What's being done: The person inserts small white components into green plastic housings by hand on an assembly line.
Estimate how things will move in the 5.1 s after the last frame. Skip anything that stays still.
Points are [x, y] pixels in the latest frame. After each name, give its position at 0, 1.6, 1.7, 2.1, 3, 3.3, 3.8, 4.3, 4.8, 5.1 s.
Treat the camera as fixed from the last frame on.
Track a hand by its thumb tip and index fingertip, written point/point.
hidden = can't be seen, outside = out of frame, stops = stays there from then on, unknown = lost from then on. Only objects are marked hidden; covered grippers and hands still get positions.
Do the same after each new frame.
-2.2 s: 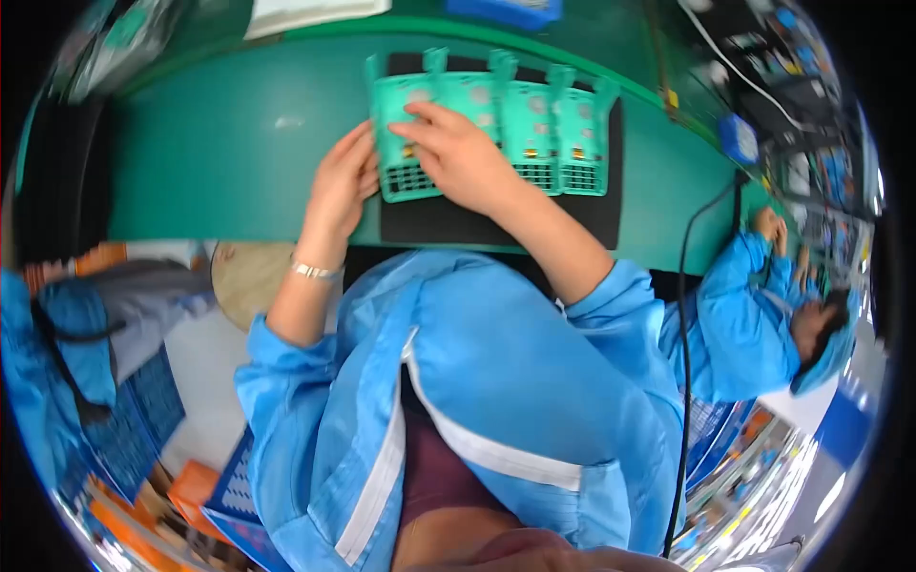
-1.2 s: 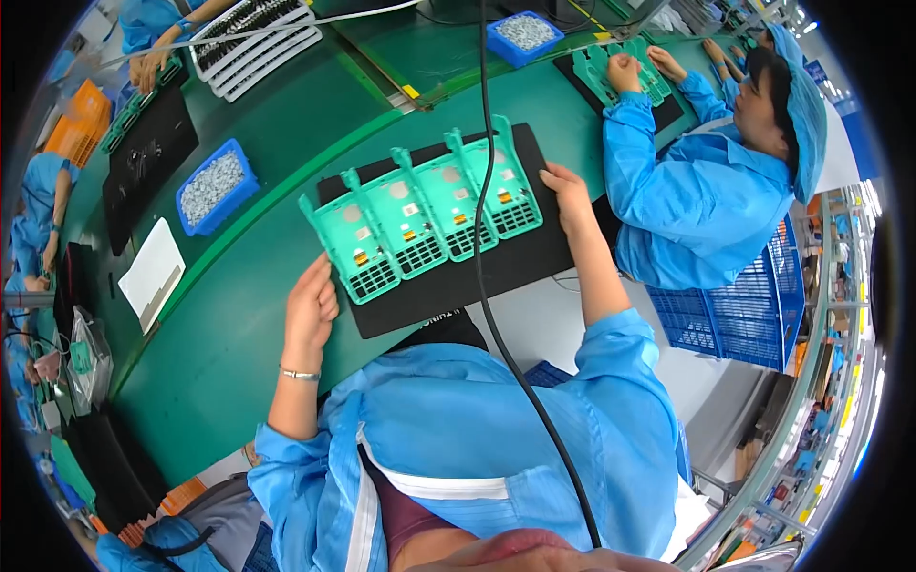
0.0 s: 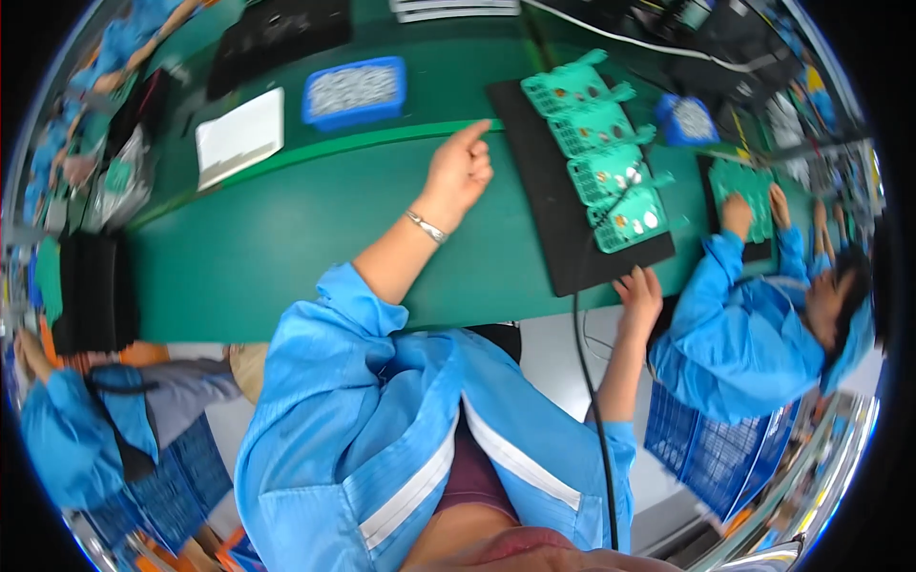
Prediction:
handful of small white components: hidden [242, 307] [234, 305] [232, 329] hidden hidden hidden hidden hidden hidden
small white component: hidden hidden hidden hidden [249, 331] [253, 317] [262, 308] stops
left hand: [479, 129]/[490, 128] [214, 291]/[235, 272] [210, 293]/[231, 274] [200, 315]/[232, 290] [238, 334]/[245, 331] [232, 326]/[242, 315] [225, 323]/[235, 307] [227, 322]/[239, 308] stops
right hand: [636, 271]/[643, 266] [238, 314]/[235, 311] [232, 319]/[228, 315] [223, 347]/[220, 345] [254, 331]/[259, 326] [255, 317]/[257, 316] [264, 308]/[265, 308] [270, 310]/[271, 308] stops

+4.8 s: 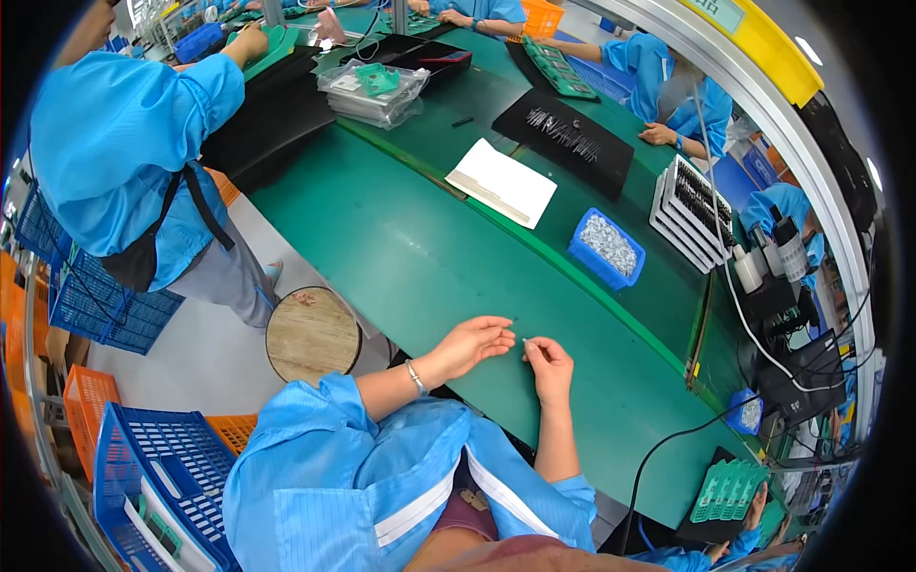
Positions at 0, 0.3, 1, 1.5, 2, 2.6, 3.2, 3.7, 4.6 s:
black foam tray with four green housings: hidden hidden hidden hidden [233, 88] [233, 88] [233, 88] [579, 378] [564, 366]
small white component: [524, 340] [527, 340] [529, 338] [531, 336] [524, 339] [528, 339] [547, 294] [686, 410] [659, 367]
left hand: [499, 326]/[508, 322] [499, 320]/[510, 325] [499, 324]/[513, 324] [500, 323]/[511, 320] [491, 318]/[504, 316] [452, 311]/[467, 314] [477, 412]/[481, 419] [638, 381]/[635, 371] [558, 291]/[558, 292]
right hand: [529, 344]/[528, 344] [532, 344]/[531, 343] [532, 342]/[531, 343] [535, 339]/[534, 338] [530, 343]/[529, 342] [537, 343]/[534, 342] [555, 304]/[547, 298] [687, 414]/[683, 412] [661, 368]/[659, 369]

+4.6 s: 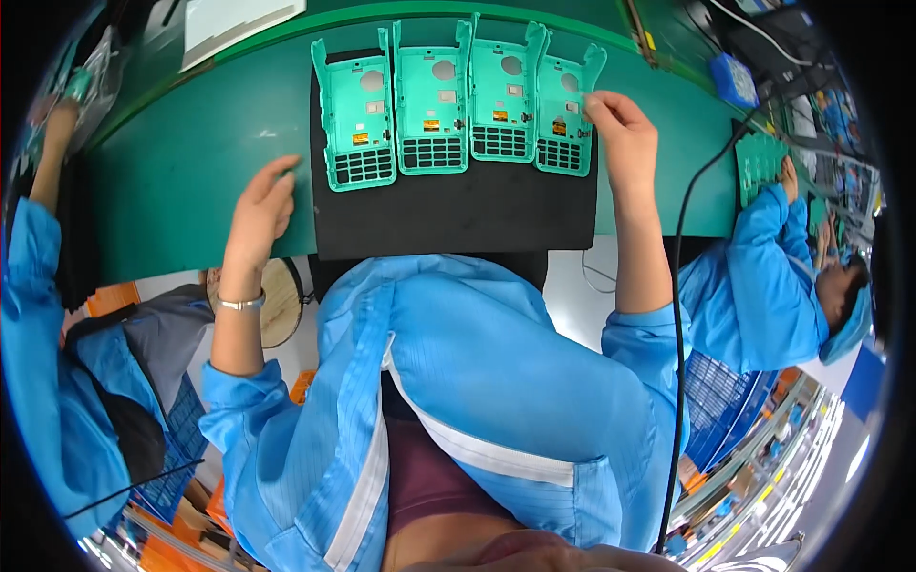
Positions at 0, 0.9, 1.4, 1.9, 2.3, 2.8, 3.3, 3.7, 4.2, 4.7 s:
handful of small white components: hidden hidden hidden [403, 200] [412, 193] [421, 180] [399, 189] [383, 193] [379, 190] hidden
left hand: [295, 166]/[305, 155] [387, 156]/[416, 148] [396, 162]/[415, 158] [416, 159]/[427, 155] [423, 155]/[435, 149] [429, 143]/[441, 139] [406, 146]/[419, 139] [391, 154]/[410, 138] [390, 148]/[405, 144] [398, 163]/[409, 160]
right hand: [593, 99]/[589, 97] [551, 104]/[550, 107] [553, 114]/[553, 104] [566, 115]/[568, 111] [561, 105]/[564, 106] [571, 118]/[566, 109] [549, 134]/[539, 114] [447, 160]/[441, 149] [450, 159]/[445, 146] [433, 159]/[435, 150]

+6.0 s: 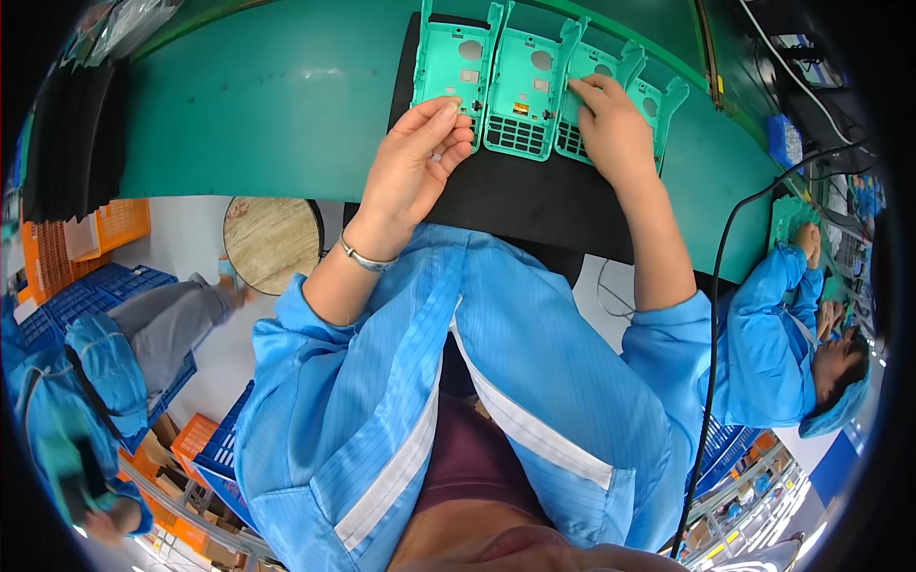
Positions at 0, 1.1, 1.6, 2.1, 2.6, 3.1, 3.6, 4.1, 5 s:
black foam tray with four green housings: [530, 137] [530, 137] [530, 137] [530, 137] [530, 137] [548, 149] [583, 182] [690, 175] [732, 193]
handful of small white components: [435, 154] [401, 158] [370, 146] [366, 133] hidden hidden hidden hidden [340, 306]
left hand: [444, 111]/[454, 107] [400, 108]/[429, 109] [360, 106]/[387, 104] [357, 92]/[384, 90] [354, 87]/[380, 86] [469, 143]/[467, 136] [468, 132]/[494, 129] [590, 219]/[612, 208] [294, 284]/[335, 258]
right hand: [589, 109]/[576, 84] [500, 77]/[507, 76] [487, 72]/[495, 76] [496, 71]/[500, 63] [530, 99]/[511, 66] [718, 189]/[716, 177] [729, 246]/[724, 225] [733, 316]/[740, 301] [388, 356]/[383, 344]

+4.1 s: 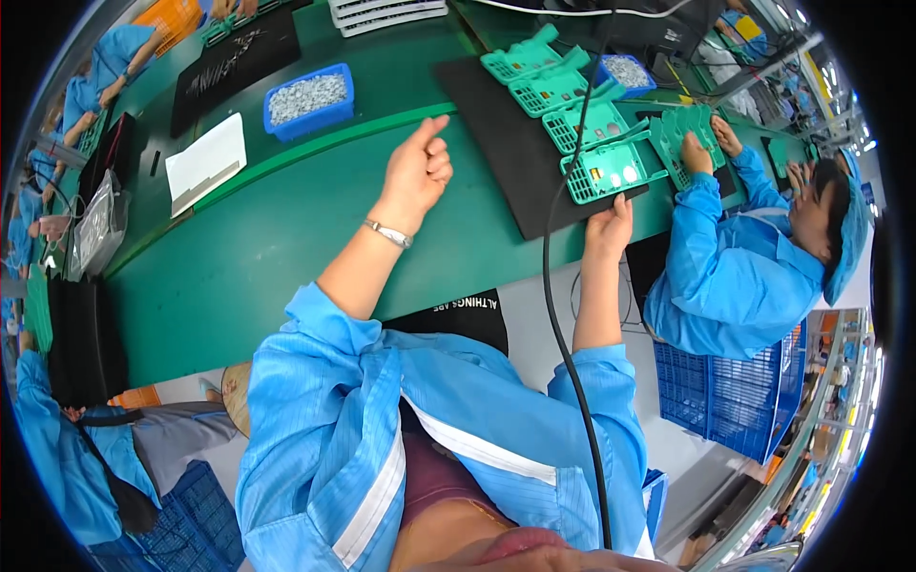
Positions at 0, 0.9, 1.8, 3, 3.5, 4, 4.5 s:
black foam tray with four green housings: [551, 140] [569, 120] stops
handful of small white components: hidden [316, 227] hidden [319, 205] [303, 265] hidden hidden
left hand: [429, 122]/[445, 122] [290, 205]/[314, 194] [298, 230]/[307, 217] [295, 189]/[315, 179] [283, 245]/[295, 236] [270, 273]/[279, 267] [281, 272]/[292, 267]
right hand: [623, 193]/[625, 184] [344, 242]/[341, 232] [336, 80]/[336, 75] [309, 187]/[303, 184] [360, 209]/[355, 207] [379, 201]/[372, 197] [379, 202]/[373, 199]

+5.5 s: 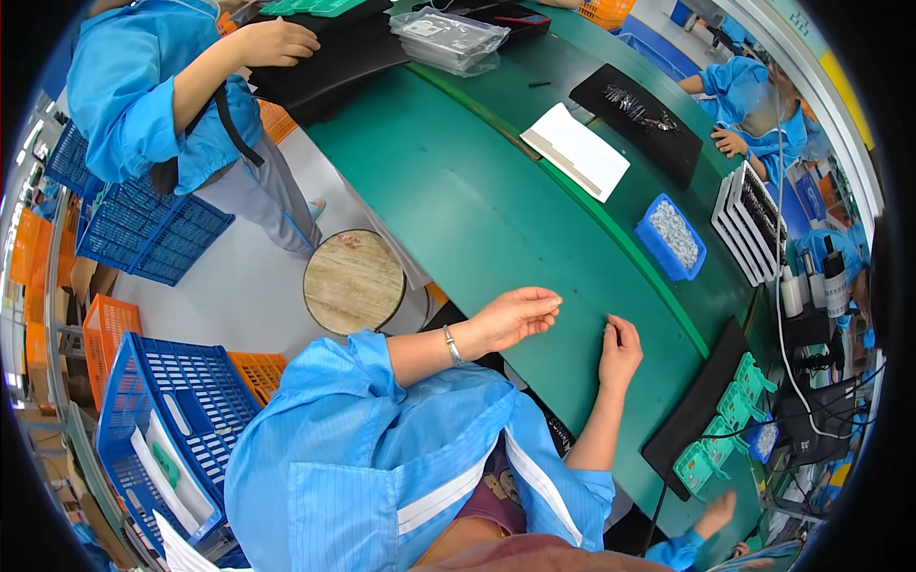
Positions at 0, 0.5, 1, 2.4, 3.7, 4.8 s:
left hand: [550, 301]/[557, 303] [543, 307]/[550, 305] [544, 318]/[552, 322] [492, 216]/[498, 220] [527, 254]/[533, 261] [517, 234]/[523, 238]
right hand: [612, 327]/[611, 322] [610, 323]/[610, 318] [544, 278]/[539, 268] [553, 260]/[557, 261] [553, 272]/[553, 275] [589, 279]/[590, 279]

